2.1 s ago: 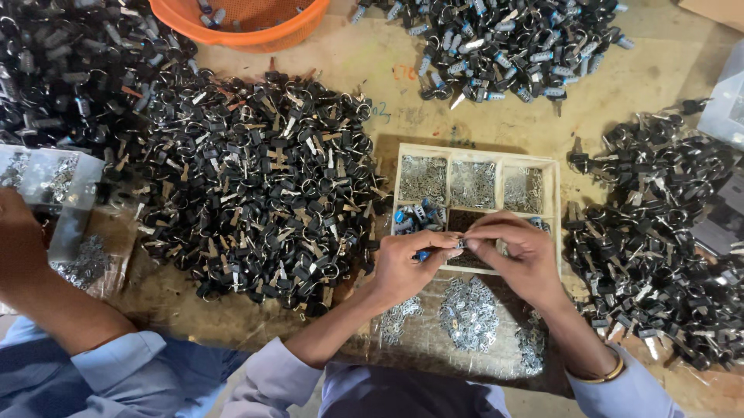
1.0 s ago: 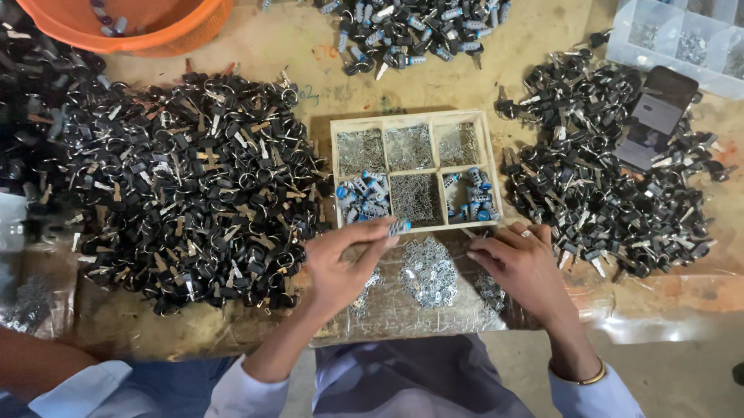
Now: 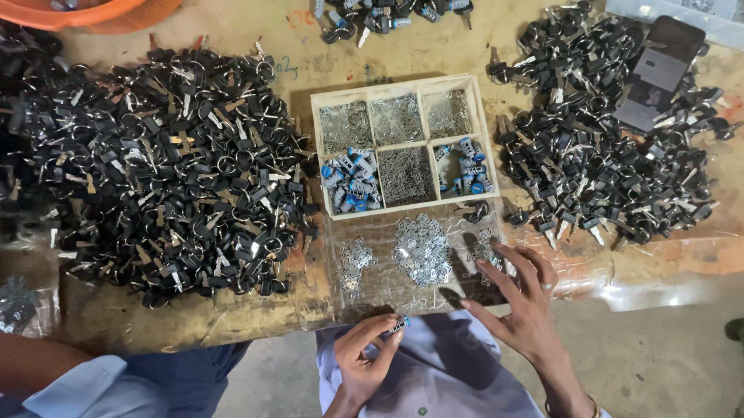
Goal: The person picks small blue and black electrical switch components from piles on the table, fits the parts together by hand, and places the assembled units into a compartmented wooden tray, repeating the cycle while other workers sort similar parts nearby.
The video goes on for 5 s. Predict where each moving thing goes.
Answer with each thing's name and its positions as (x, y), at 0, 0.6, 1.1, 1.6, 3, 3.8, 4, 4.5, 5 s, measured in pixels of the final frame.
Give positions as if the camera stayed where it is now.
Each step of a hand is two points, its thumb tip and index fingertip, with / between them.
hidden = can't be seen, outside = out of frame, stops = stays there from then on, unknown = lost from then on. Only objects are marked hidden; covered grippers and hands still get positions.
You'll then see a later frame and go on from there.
blue-capped lock cylinder: (398, 325) (397, 312) (399, 311) (351, 323) (365, 322) (366, 323) (365, 324) (370, 324) (379, 326)
left hand: (396, 333)/(391, 321) (393, 323)/(386, 309) (393, 328)/(389, 316) (356, 332)/(345, 323) (364, 333)/(358, 322) (368, 336)/(359, 324) (366, 336)/(356, 324) (373, 336)/(362, 323) (381, 335)/(372, 321)
right hand: (463, 306)/(477, 267) (441, 321)/(440, 312) (409, 320)/(412, 308) (374, 329)/(374, 298) (384, 301)/(379, 277) (397, 332)/(398, 295) (388, 336)/(390, 294) (415, 326)/(408, 316) (415, 317)/(408, 299)

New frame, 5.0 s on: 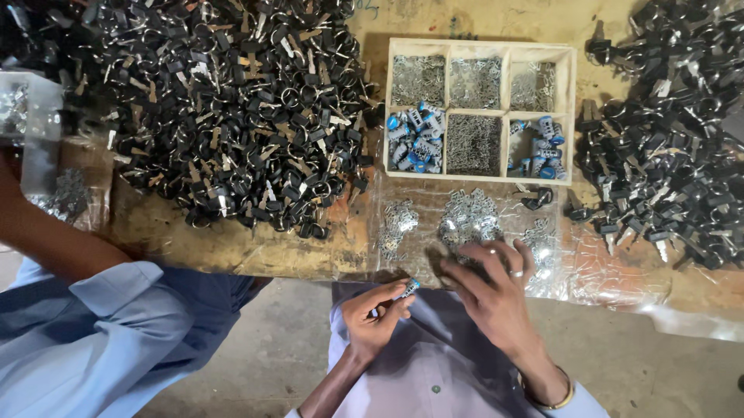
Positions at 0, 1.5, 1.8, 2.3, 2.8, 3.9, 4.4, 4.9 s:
blue-capped lock cylinder: (409, 288) (428, 286) (426, 285) (430, 284) (430, 285) (428, 285) (431, 284) (441, 288)
left hand: (409, 297)/(403, 282) (421, 294)/(420, 282) (422, 295)/(419, 281) (428, 294)/(423, 280) (431, 294)/(425, 281) (427, 295)/(419, 283) (425, 295)/(425, 279) (431, 296)/(430, 285)
right hand: (449, 287)/(446, 267) (464, 296)/(468, 273) (458, 300)/(465, 275) (464, 298)/(466, 290) (444, 296)/(445, 286) (459, 291)/(461, 284) (438, 294)/(444, 278) (488, 284)/(487, 264)

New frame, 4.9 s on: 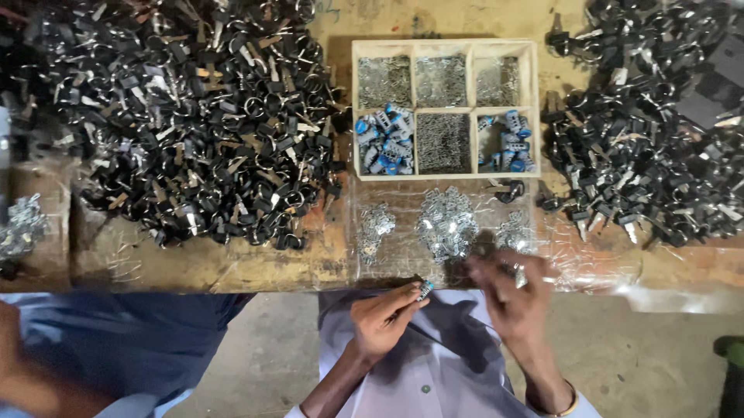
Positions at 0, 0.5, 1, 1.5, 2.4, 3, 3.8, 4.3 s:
black-headed keys on a ring: (509, 190) (509, 190) (509, 190) (509, 190) (520, 197) (520, 265) (458, 298) hidden
right hand: (470, 281)/(467, 261) (479, 295)/(483, 276) (484, 302)/(479, 290) (430, 294)/(438, 285) (512, 202)/(532, 188) (519, 269)/(534, 251) (434, 311)/(434, 306) (568, 210)/(574, 192)

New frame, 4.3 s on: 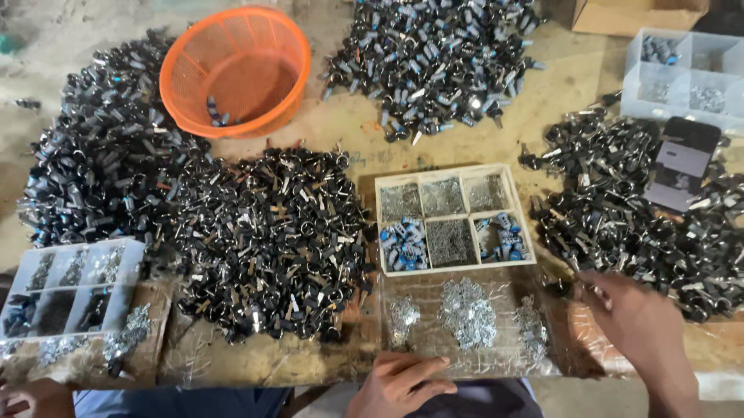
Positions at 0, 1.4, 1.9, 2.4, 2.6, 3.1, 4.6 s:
blue-capped lock cylinder: hidden (467, 215) (423, 233) (431, 228) (431, 225) (432, 231) (432, 224)
black-headed keys on a ring: (591, 284) (522, 276) hidden hidden hidden hidden hidden
left hand: (456, 389)/(449, 362) (467, 230)/(464, 216) (422, 242)/(423, 226) (429, 238)/(427, 220) stops
right hand: (574, 292)/(575, 276) (524, 285)/(528, 268) (445, 248)/(444, 235) (454, 222)/(456, 217) (452, 218)/(455, 215) (445, 226)/(438, 222) (456, 221)/(454, 212)

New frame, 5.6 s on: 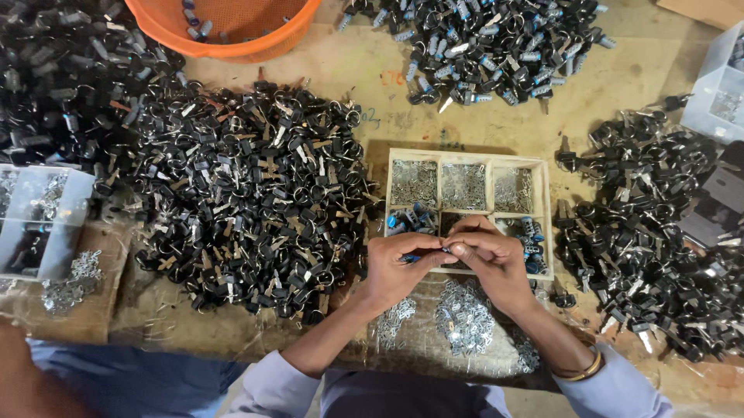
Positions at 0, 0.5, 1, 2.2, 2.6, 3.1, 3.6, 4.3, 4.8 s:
blue-capped lock cylinder: (448, 248) (452, 246) (453, 245) (454, 245) (452, 245) (455, 244) (454, 242) (420, 302) (428, 403)
left hand: (446, 254)/(441, 240) (447, 256)/(444, 240) (448, 255)/(444, 242) (447, 254)/(443, 243) (448, 254)/(445, 244) (446, 254)/(441, 245) (446, 252)/(442, 243) (414, 315)/(406, 304) (423, 409)/(417, 386)
right hand: (454, 250)/(446, 243) (462, 244)/(460, 236) (463, 243)/(461, 234) (467, 245)/(466, 236) (468, 247)/(460, 236) (469, 245)/(458, 238) (530, 251)/(529, 226) (516, 348)/(530, 341) (492, 411)/(506, 382)

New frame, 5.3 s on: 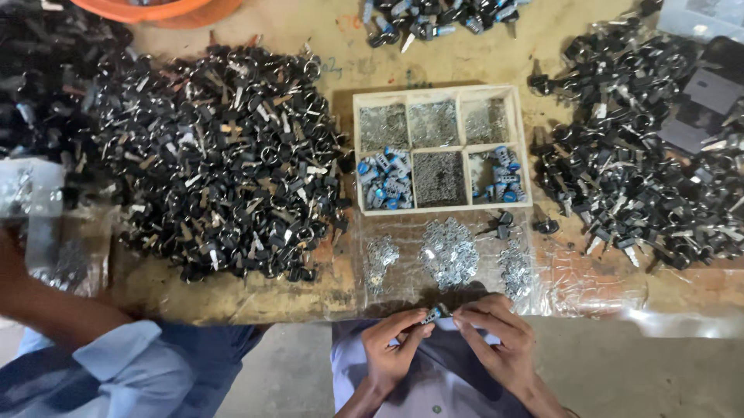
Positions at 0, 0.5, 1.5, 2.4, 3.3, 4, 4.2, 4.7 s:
blue-capped lock cylinder: (435, 313) (435, 318) (422, 311) (434, 314) (434, 322) (426, 315) (429, 314) (375, 315)
left hand: (424, 328)/(420, 315) (426, 330)/(424, 320) (420, 324)/(414, 310) (430, 327)/(424, 314) (428, 332)/(422, 322) (421, 325)/(414, 314) (416, 328)/(413, 317) (383, 324)/(373, 313)
right hand: (461, 324)/(461, 315) (446, 331)/(446, 318) (487, 329)/(481, 309) (480, 335)/(475, 324) (468, 332)/(472, 308) (442, 323)/(445, 312) (436, 326)/(442, 312) (411, 334)/(400, 320)

